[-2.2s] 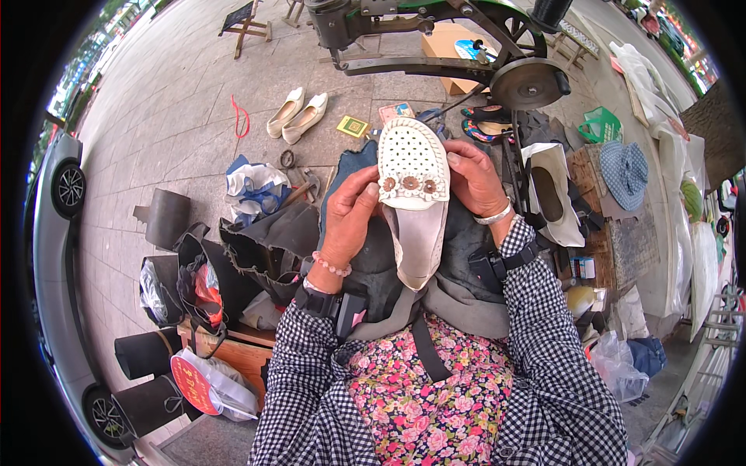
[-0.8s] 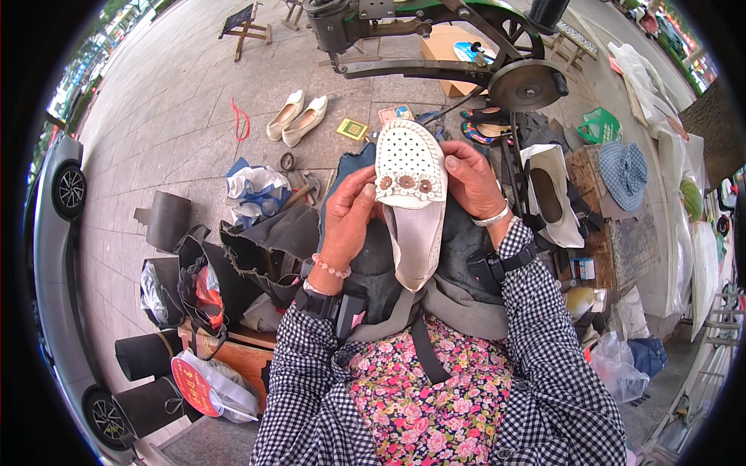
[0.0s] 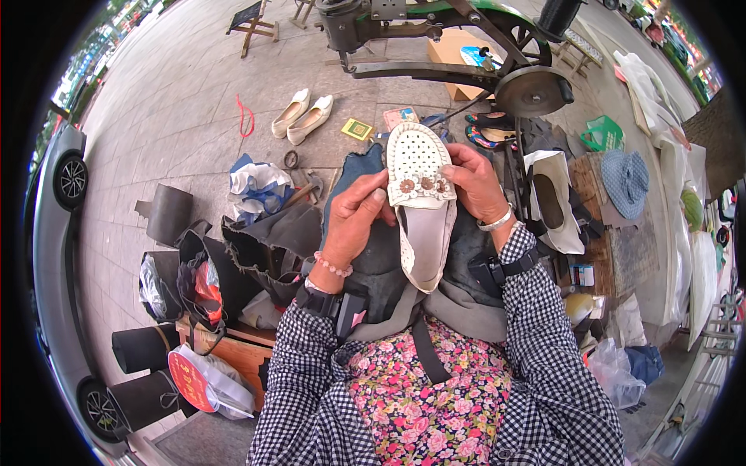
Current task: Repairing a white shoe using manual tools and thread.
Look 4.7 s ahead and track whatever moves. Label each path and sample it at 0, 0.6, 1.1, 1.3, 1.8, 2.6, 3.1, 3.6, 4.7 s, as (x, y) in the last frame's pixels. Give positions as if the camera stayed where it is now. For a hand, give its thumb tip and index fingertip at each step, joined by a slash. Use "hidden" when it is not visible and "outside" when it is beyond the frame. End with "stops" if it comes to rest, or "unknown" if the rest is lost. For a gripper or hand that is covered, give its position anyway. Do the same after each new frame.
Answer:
left hand: (380, 193)/(387, 171) (383, 197)/(390, 172) (383, 203)/(389, 177) (380, 204)/(388, 179) (404, 205)/(402, 171) (426, 204)/(405, 168) (423, 208)/(407, 174) (426, 227)/(410, 179) (429, 222)/(412, 176)
right hand: (445, 168)/(436, 149) (444, 167)/(435, 148) (442, 166)/(428, 152) (444, 164)/(428, 152) (442, 166)/(427, 148) (434, 154)/(415, 136) (433, 184)/(418, 132) (434, 190)/(424, 134) (437, 180)/(423, 132)

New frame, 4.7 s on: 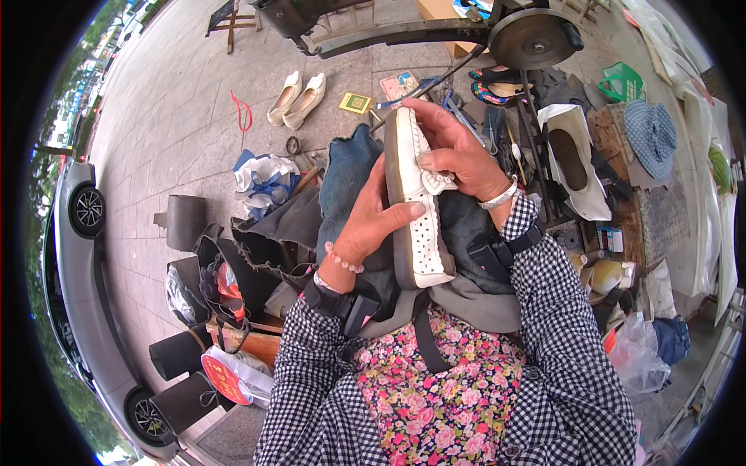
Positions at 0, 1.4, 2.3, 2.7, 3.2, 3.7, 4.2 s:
white perforated loafer with flower decorations: (416, 198) (417, 199) (405, 194) (406, 196) (397, 194) (393, 196) (399, 198)
left hand: (422, 206)/(404, 152) (407, 200)/(399, 150) (377, 181)/(395, 155) (374, 180)/(395, 157) (362, 177)/(387, 156) stops
right hand: (425, 158)/(406, 104) (433, 161)/(408, 104) (428, 155)/(408, 108) (438, 140)/(416, 109) (438, 152)/(411, 111) (432, 162)/(410, 115) (440, 165)/(418, 117)

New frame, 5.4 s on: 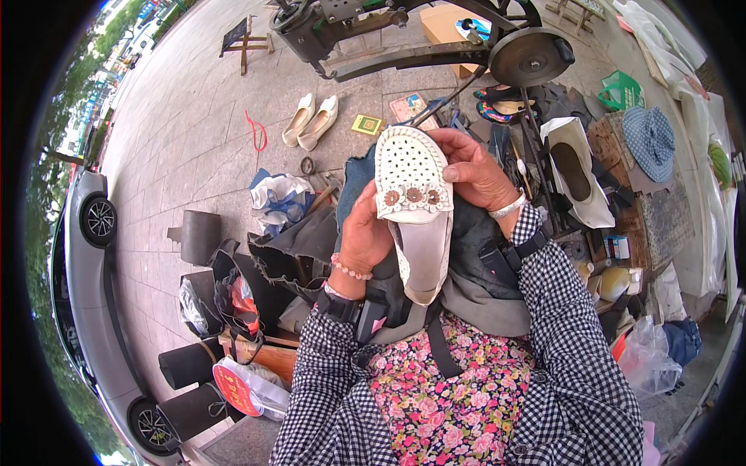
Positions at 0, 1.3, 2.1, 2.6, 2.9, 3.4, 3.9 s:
left hand: (380, 192)/(397, 169) (363, 186)/(393, 168) (374, 189)/(390, 171) (373, 189)/(391, 171) (374, 189)/(390, 171) (375, 184)/(387, 168) (363, 180)/(390, 167)

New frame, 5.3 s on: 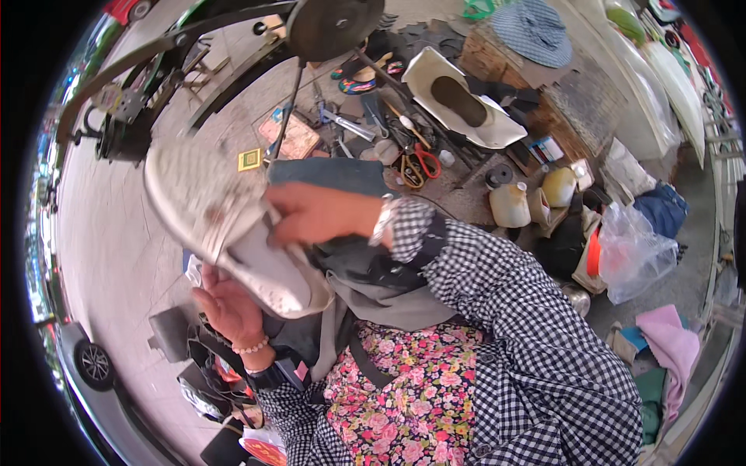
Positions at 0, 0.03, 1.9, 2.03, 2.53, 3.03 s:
white perforated loafer with flower decorations: (233, 227) (235, 216) hidden hidden hidden (358, 164)
left hand: (191, 296)/(206, 257) (192, 297)/(208, 257) (257, 344)/(250, 333) (269, 374)/(266, 368) (327, 363)/(322, 361) (231, 352)/(227, 341)
right hand: (275, 245)/(260, 227) (274, 236)/(260, 220) (287, 129)/(288, 124) (288, 160)/(290, 157) (297, 165)/(299, 162) (478, 239)/(474, 232)

